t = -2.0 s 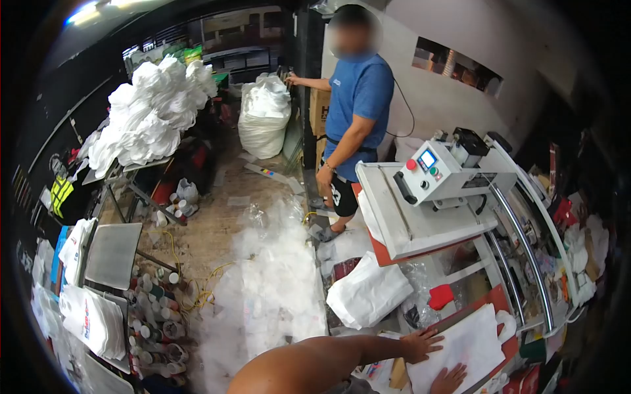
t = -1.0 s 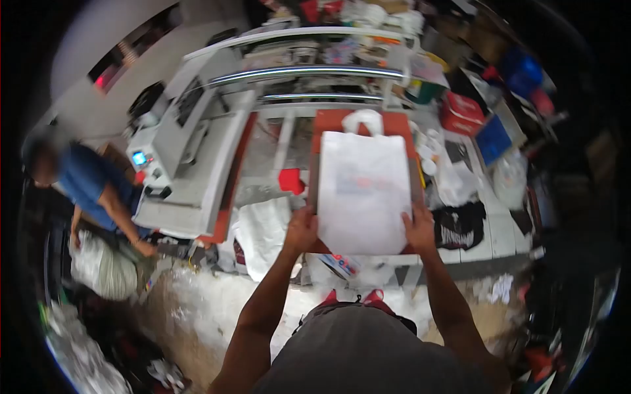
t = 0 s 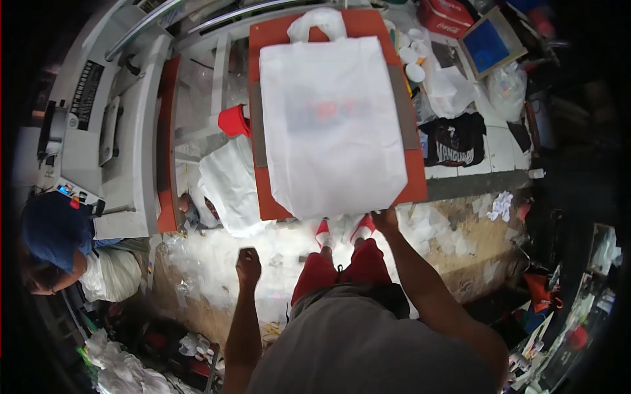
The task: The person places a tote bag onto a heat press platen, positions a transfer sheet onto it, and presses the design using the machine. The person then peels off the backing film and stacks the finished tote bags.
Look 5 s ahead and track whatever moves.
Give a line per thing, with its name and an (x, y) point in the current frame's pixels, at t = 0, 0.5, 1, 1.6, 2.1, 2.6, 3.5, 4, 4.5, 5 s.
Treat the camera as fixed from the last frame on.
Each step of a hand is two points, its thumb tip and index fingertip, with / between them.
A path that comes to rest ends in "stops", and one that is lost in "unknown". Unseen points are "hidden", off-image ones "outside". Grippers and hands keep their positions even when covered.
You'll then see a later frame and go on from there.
logo transfer sheet: hidden hidden hidden hidden (342, 199) (329, 115) (330, 111) (340, 105) stops
sliding heat press head: (108, 133) (108, 133) (108, 133) (108, 133) (108, 133) (108, 133) (108, 133) (115, 152) (130, 148) (182, 130)
left hand: (251, 247)/(250, 248) (270, 298)/(268, 301) (271, 277)/(271, 280) (285, 269)/(283, 263) (276, 198)/(273, 185) (277, 99)/(265, 88) (255, 115)/(248, 107) (101, 211)/(92, 210) (119, 204)/(111, 204) (187, 250)/(181, 237)
right hand: (375, 203)/(375, 200) (350, 202)/(351, 200) (355, 202)/(356, 199) (347, 215)/(346, 212) (385, 160)/(383, 157) (381, 123)/(382, 103) (372, 136)/(375, 117) (461, 177)/(462, 175) (395, 179)/(399, 168) (189, 236)/(179, 218)

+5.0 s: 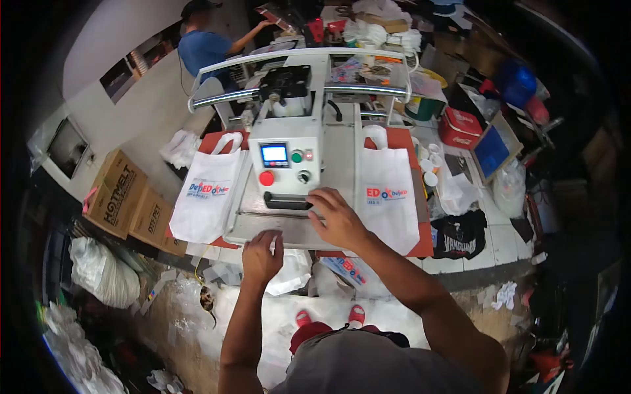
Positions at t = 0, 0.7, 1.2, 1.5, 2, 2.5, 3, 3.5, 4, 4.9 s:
clear backing film: (208, 188) (208, 188) (208, 188) (208, 188) (204, 188) (180, 193) (209, 190) (211, 191) (185, 310) hidden
sliding heat press head: (294, 172) (380, 171) (384, 175) stops
left hand: (280, 238)/(277, 230) (198, 336)/(199, 336) (184, 320)/(184, 320) (177, 313)/(178, 314) (182, 322)/(183, 326) (174, 314)/(176, 317) (169, 323)/(171, 324) (170, 322)/(173, 325) (173, 318)/(174, 323) (168, 245)/(177, 246)
right hand: (311, 212)/(313, 199) (359, 199)/(368, 201) (295, 198)/(296, 192) (219, 183)/(224, 177) (228, 179)/(232, 178) (163, 262)/(165, 256) (220, 185)/(228, 174) (192, 200)/(191, 198) (175, 283)/(186, 276) (208, 222)/(213, 220)

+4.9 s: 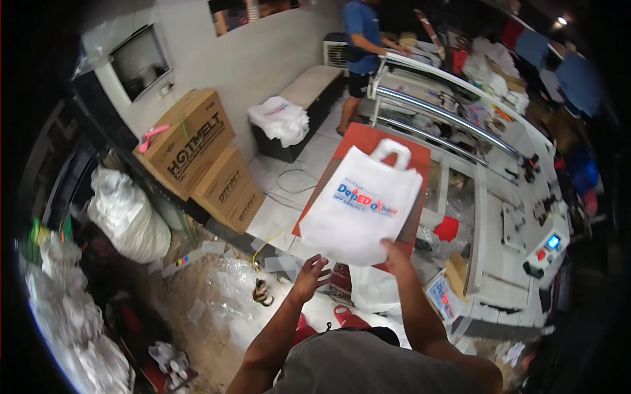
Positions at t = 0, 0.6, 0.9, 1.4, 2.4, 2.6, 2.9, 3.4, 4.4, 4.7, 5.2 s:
white tote bag: (361, 205) (263, 369) outside hidden hidden hidden hidden hidden hidden hidden hidden
white tote bag: (375, 288) (375, 288) (375, 288) (375, 288) (375, 288) (375, 288) (375, 288) (375, 288) hidden hidden (375, 339)
left hand: (321, 256)/(320, 255) outside outside unknown
right hand: (380, 239)/(377, 237) (272, 377)/(233, 364) outside unknown

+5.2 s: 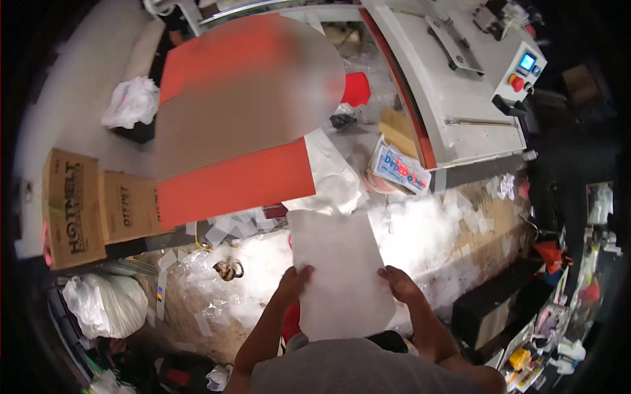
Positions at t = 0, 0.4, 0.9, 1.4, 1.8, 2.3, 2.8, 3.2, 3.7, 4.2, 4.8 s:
white tote bag: (340, 274) (336, 283) (212, 201) (230, 131) (226, 132) (221, 133) (222, 145) stops
logo transfer sheet: hidden hidden hidden hidden hidden hidden hidden (398, 172) (406, 174) (412, 181) (416, 180)
left hand: (309, 264)/(308, 266) (300, 300)/(293, 299) unknown
right hand: (379, 271)/(374, 270) (384, 287)/(388, 288) (506, 305)/(613, 228) (264, 105)/(260, 90) (261, 107)/(258, 94) (266, 101)/(267, 88) (411, 200)/(411, 200) (416, 176)/(425, 170) (427, 177)/(427, 177) (430, 177)/(428, 177) (434, 172)/(435, 171)

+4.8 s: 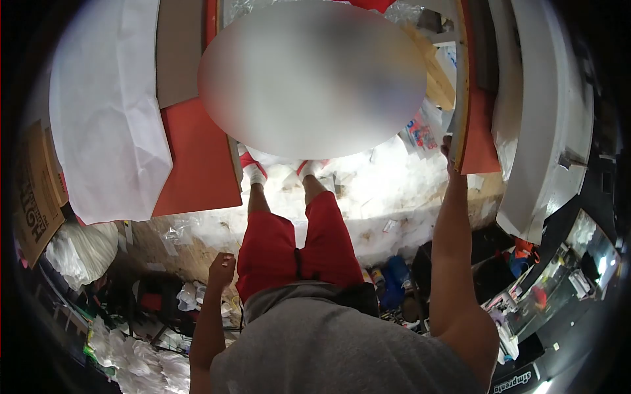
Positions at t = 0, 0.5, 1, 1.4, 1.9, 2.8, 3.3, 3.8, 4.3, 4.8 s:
logo transfer sheet: (424, 131) (426, 128) (424, 132) (439, 125) (336, 280) (144, 35) (149, 32) (153, 30) (160, 22) (166, 14)
sliding heat press head: (552, 128) (552, 128) (552, 128) (552, 128) (552, 128) (552, 128) (552, 128) (552, 128) hidden (588, 94)
left hand: (232, 256)/(231, 255) (233, 256)/(232, 255) (235, 253)/(233, 252) (233, 251)/(232, 249) (280, 298)/(285, 275) unknown
right hand: (450, 131)/(453, 131) (447, 135)/(445, 129) (433, 137)/(433, 137) (475, 147)/(478, 143) (319, 288)/(312, 290) (74, 100)/(69, 65) (83, 91)/(79, 54) (81, 93)/(79, 48) unknown

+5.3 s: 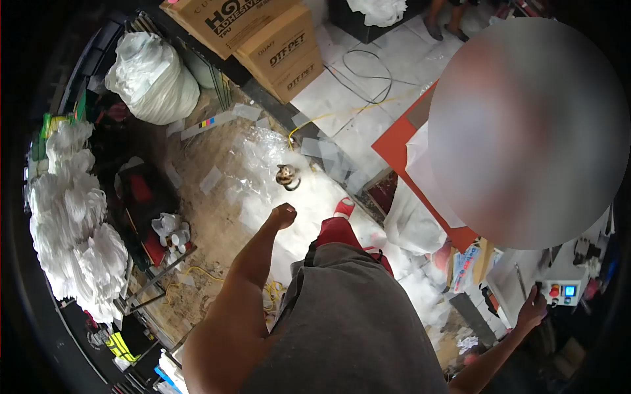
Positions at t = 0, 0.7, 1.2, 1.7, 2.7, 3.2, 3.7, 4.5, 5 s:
white tote bag: hidden (529, 290) (529, 290) (529, 290) (529, 290) (529, 290) (535, 286) (530, 269) (412, 363)
logo transfer sheet: hidden (537, 277) (537, 277) (537, 277) (535, 280) (496, 326) hidden hidden hidden
sliding heat press head: (542, 276) (504, 160) (489, 120) stops
left hand: (295, 211)/(293, 210) (318, 292)/(315, 293) (307, 314)/(307, 313) (310, 309)/(310, 309) (391, 324)/(388, 322) (498, 298)/(496, 289) (515, 291)/(513, 277) (392, 332)/(389, 328) outside/(381, 374)
right hand: (535, 287)/(536, 293) (521, 237)/(524, 230) (504, 257)/(522, 244) (488, 331)/(489, 329) (533, 295)/(534, 296) (498, 338)/(501, 330) (523, 330)/(523, 326) (525, 304)/(525, 295) (401, 382)/(398, 377)

